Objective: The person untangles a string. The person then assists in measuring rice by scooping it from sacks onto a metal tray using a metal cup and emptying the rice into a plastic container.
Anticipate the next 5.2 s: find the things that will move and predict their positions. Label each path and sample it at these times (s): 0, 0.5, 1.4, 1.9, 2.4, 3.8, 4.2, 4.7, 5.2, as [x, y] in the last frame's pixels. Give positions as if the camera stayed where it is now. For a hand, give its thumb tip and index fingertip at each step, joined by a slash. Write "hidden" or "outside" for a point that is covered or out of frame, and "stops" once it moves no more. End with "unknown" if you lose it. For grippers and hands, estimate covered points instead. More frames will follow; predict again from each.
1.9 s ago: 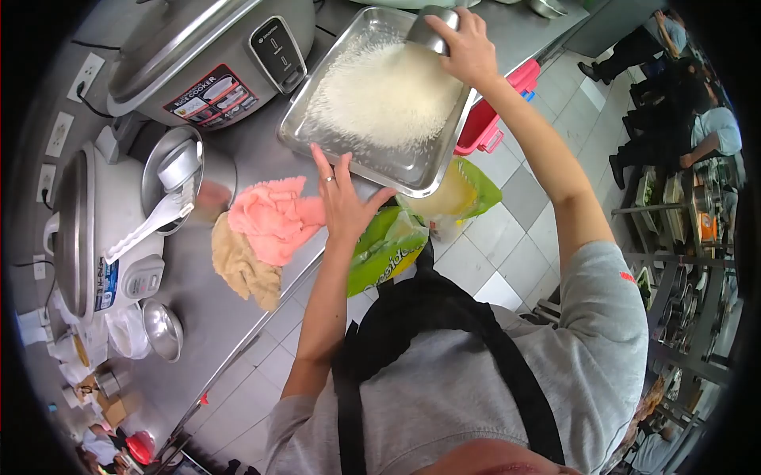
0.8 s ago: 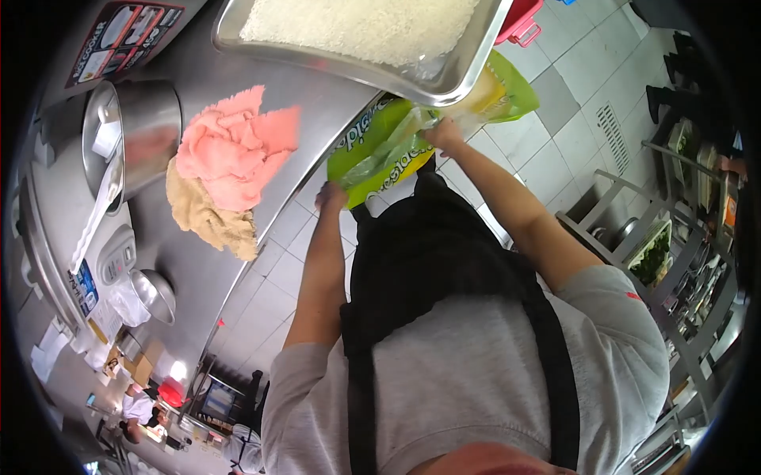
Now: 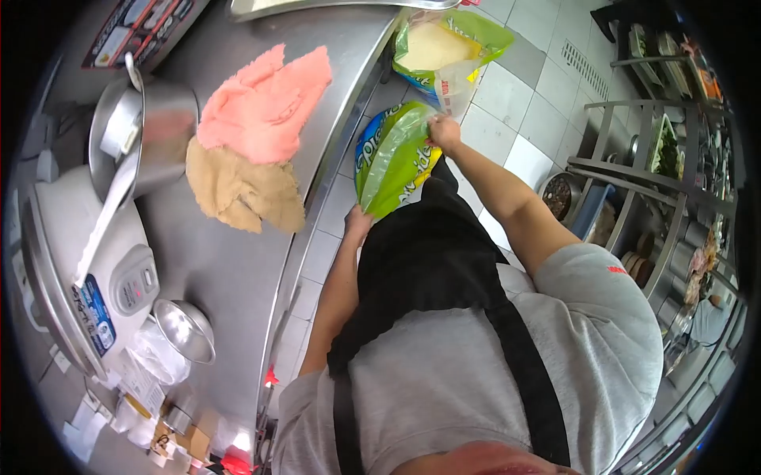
rectangular metal tray: [321, 5] [321, 5] [321, 5] [321, 5] [321, 5] outside outside outside outside
metal measuring cup: hidden outside outside outside outside outside outside outside [431, 40]
green rice sack, wide-open top: [449, 50] [449, 50] [440, 54] [442, 50] [437, 63] [445, 55] stops
left hand: [369, 212]/[367, 206] [361, 146]/[343, 137] [406, 76]/[402, 82] [410, 80]/[410, 83] [393, 92]/[382, 91] [414, 22]/outside [383, 52]/[354, 18] [375, 58]/[334, 13] [340, 65]/[301, 39]
right hand: [429, 116]/[427, 120] [471, 83]/[462, 100] [495, 69]/[493, 72] [492, 57]/[492, 65] [464, 3]/[472, 14] outside unknown

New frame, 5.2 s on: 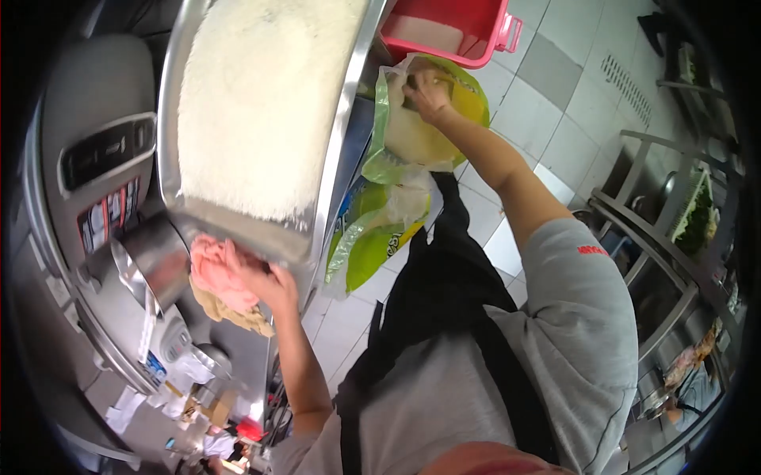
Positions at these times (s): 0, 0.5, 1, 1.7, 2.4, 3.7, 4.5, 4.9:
rectangular metal tray: [268, 113] [268, 113] [268, 113] [268, 113] [268, 113] [268, 113] [244, 112] [293, 105]
metal measuring cup: [420, 91] [407, 147] [444, 124] [203, 11] hidden outside stops
left hand: [266, 250]/[227, 238] [250, 231]/[218, 224] [263, 255]/[225, 244] [257, 361]/[231, 361] [242, 255]/[220, 250] [249, 253]/[226, 251] [263, 264]/[230, 248] [306, 281]/[274, 252]
right hand: [425, 107]/[407, 85] [417, 135]/[405, 122] [460, 117]/[446, 110] unknown

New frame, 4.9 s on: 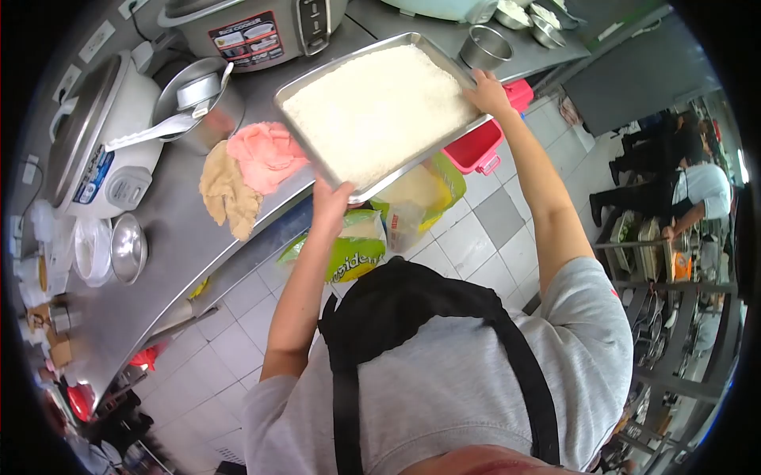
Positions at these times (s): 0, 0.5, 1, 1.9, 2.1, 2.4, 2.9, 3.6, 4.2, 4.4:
rectangular metal tray: [380, 114] [459, 193] [526, 184] [522, 180] [530, 192] [492, 161] [384, 112] [393, 105] stops
metal measuring cup: [485, 50] [485, 50] [485, 50] [485, 50] [485, 50] [485, 50] [487, 52] [416, 191] [409, 203] [406, 208]
left hand: [351, 182]/[335, 159] [392, 235]/[388, 201] [468, 162]/[459, 147] [470, 147]/[469, 155] [497, 176]/[491, 180] [430, 172]/[428, 150] [330, 153]/[322, 140] [308, 141]/[300, 131] [305, 156]/[295, 134] [316, 149]/[302, 130]
right hand: [466, 87]/[471, 69] [540, 168]/[537, 169] [583, 150]/[578, 147] [567, 161]/[563, 159] [579, 171]/[576, 169] [579, 122]/[567, 121] [497, 53]/[497, 58] [423, 178]/[419, 167] [401, 211]/[399, 202] [417, 201]/[407, 192]

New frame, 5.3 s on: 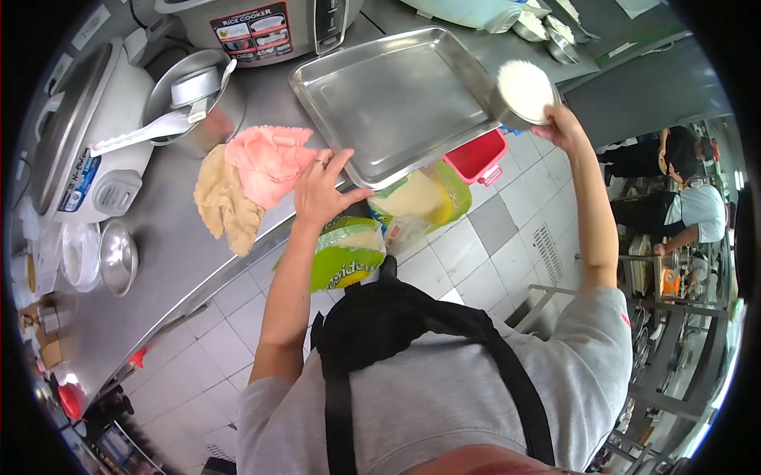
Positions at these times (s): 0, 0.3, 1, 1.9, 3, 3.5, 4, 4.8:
rectangular metal tray: [398, 104] [392, 106] [415, 116] [414, 126] [391, 102] [393, 104] [405, 104] [401, 98]
metal measuring cup: [523, 95] [484, 68] [500, 166] [400, 227] [500, 79] [488, 22] [493, 54] [493, 57]
left hand: [372, 191]/[351, 151] [371, 189]/[349, 149] [377, 193]/[352, 146] [362, 209]/[317, 158] [372, 187]/[346, 144] stops
right hand: [541, 109]/[535, 100] [499, 74]/[499, 42] [516, 170]/[518, 145] [409, 212]/[406, 203] [527, 80]/[526, 66] [507, 39]/[491, 3] [513, 58]/[512, 65] [410, 75]/[402, 58]

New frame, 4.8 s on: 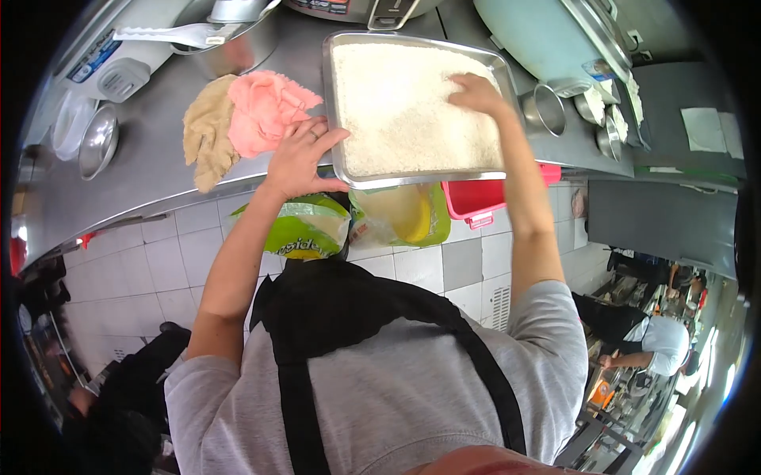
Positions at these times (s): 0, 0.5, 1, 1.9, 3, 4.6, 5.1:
rectangular metal tray: [422, 109] [423, 112] [425, 115] [407, 185] [504, 213] [404, 144] [419, 117]
metal measuring cup: [541, 110] [541, 110] [541, 110] [541, 110] [541, 110] [540, 114] [464, 165]
left hand: [346, 187]/[345, 128] [349, 187]/[345, 128] [350, 185]/[344, 130] [304, 211]/[319, 181] [474, 166]/[476, 170] [317, 164]/[318, 140] unknown
right hand: [448, 91]/[450, 71] [493, 148]/[493, 119] [445, 99]/[442, 77] [480, 269]/[486, 261] [576, 229]/[575, 233] [561, 139]/[557, 151] unknown

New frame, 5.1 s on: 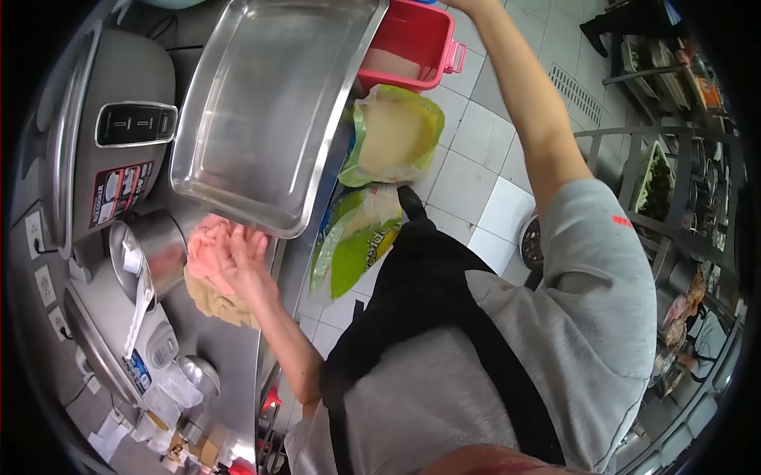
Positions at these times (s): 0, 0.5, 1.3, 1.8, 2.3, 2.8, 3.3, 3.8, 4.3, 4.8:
rectangular metal tray: [276, 107] [276, 107] [276, 107] [276, 107] [265, 100] [260, 96] [272, 96] [267, 88] [267, 88] [278, 101]
metal measuring cup: [368, 58] [393, 129] [392, 162] [419, 107] outside outside [416, 118] [407, 144] [402, 161] [422, 115]

